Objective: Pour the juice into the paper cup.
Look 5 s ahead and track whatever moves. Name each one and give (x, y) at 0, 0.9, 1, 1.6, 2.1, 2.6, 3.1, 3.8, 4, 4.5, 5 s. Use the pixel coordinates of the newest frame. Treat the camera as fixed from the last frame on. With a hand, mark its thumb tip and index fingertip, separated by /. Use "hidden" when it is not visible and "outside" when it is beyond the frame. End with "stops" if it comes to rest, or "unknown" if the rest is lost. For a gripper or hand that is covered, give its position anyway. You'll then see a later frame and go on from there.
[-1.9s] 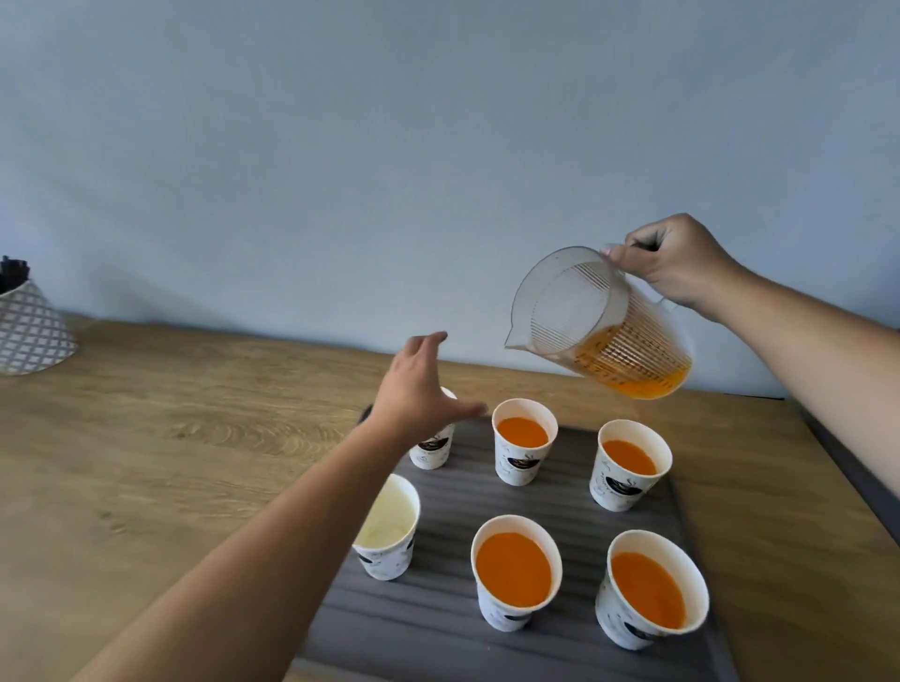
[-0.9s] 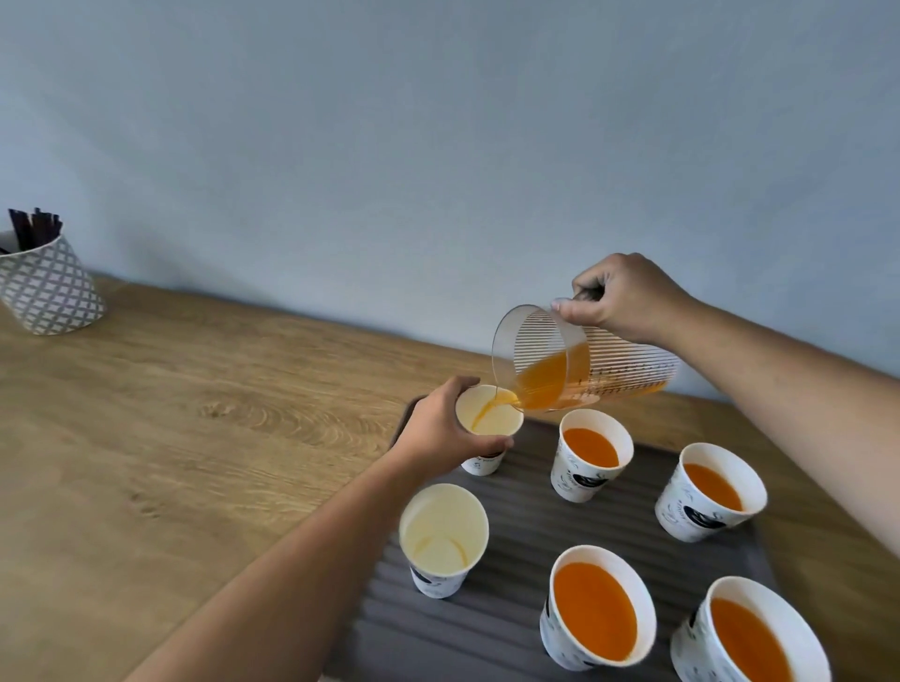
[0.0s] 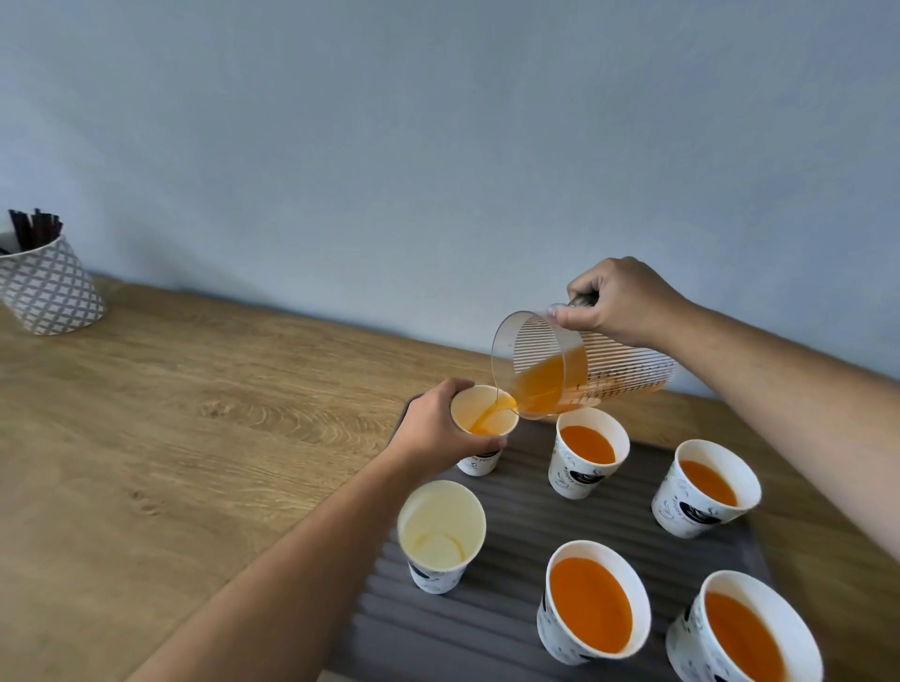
clear plastic measuring jug: (579, 363) (580, 363) (580, 363) (577, 362) (574, 363) (572, 363) (575, 350) (566, 379) (561, 427) (572, 465) (570, 474)
left hand: (505, 442)/(475, 383) (504, 441)/(476, 382) (504, 442)/(476, 382) (506, 439)/(475, 381) (504, 440)/(476, 382) (504, 441)/(474, 382) (506, 446)/(466, 377) (445, 584)/(420, 450) (454, 606)/(420, 471) (462, 582)/(426, 476) (465, 583)/(427, 474)
right hand: (545, 309)/(594, 321) (539, 310)/(595, 318) (540, 310)/(594, 318) (538, 311)/(593, 315) (535, 312)/(590, 315) (535, 313)/(590, 315) (557, 287)/(610, 303) (544, 280)/(621, 310) (524, 332)/(608, 351) (511, 376)/(605, 389) (502, 386)/(587, 400)

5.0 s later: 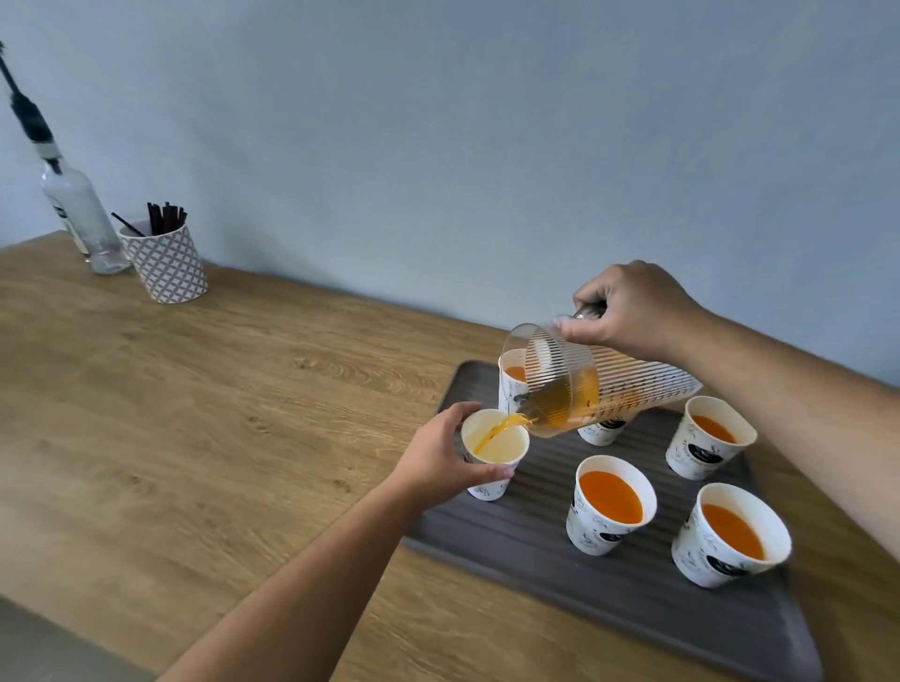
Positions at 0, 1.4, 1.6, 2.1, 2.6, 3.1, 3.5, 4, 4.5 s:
clear plastic measuring jug: (598, 381) (593, 378) (589, 375) (584, 367) (566, 346) (574, 346) (581, 353) (651, 344) outside
left hand: (514, 474)/(484, 403) (513, 473)/(486, 407) (513, 472)/(486, 406) (512, 470)/(483, 404) (512, 471)/(486, 407) (513, 474)/(487, 407) (511, 475)/(486, 410) (533, 452)/(496, 377) (732, 469)/(695, 383)
right hand: (550, 321)/(612, 327) (543, 329)/(601, 328) (538, 335)/(593, 329) (521, 346)/(574, 332) (510, 349)/(560, 334) (517, 355)/(564, 338) (525, 355)/(582, 339) (645, 279)/(727, 304) outside

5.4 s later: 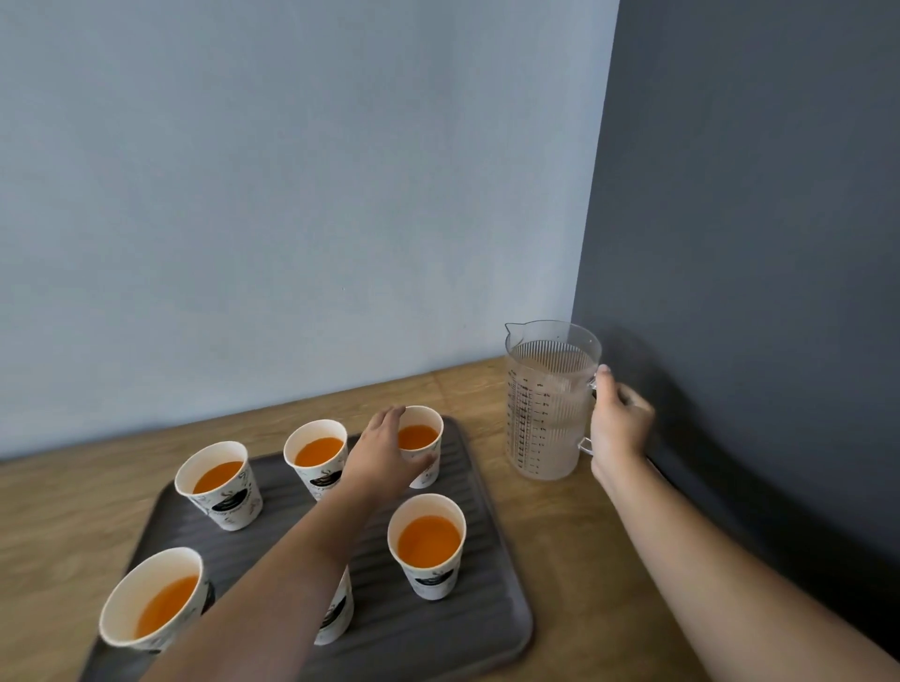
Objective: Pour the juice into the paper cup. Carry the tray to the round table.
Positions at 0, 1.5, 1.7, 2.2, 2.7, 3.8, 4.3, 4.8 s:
dark gray ribbed tray: (321, 551) (332, 559) (332, 560) (328, 587) (358, 664) hidden hidden hidden
left hand: (435, 445)/(404, 398) (133, 599)/(128, 546) (127, 590)/(136, 536) (120, 598)/(127, 547) (134, 620)/(155, 554) outside outside outside
right hand: (602, 367)/(592, 401) (475, 495)/(486, 467) (476, 491)/(487, 488) (479, 510)/(486, 494) (571, 599)/(583, 546) unknown

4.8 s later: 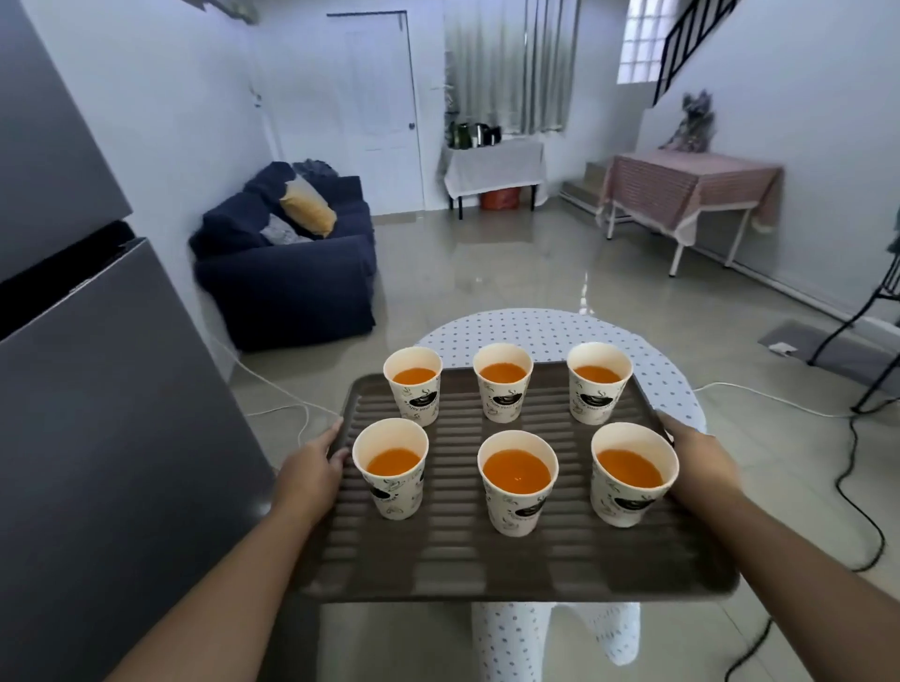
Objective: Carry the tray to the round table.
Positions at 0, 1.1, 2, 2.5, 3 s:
dark gray ribbed tray: (509, 468) (539, 362) (540, 366) (537, 357) (537, 357)
left hand: (345, 446)/(340, 412) (456, 342)/(450, 328) (461, 350)/(459, 334) (456, 386)/(451, 379) (502, 430)/(489, 407)
right hand: (652, 438)/(652, 410) (623, 351)/(628, 343) (610, 372)/(615, 346) (628, 374)/(634, 369) (547, 440)/(557, 424)

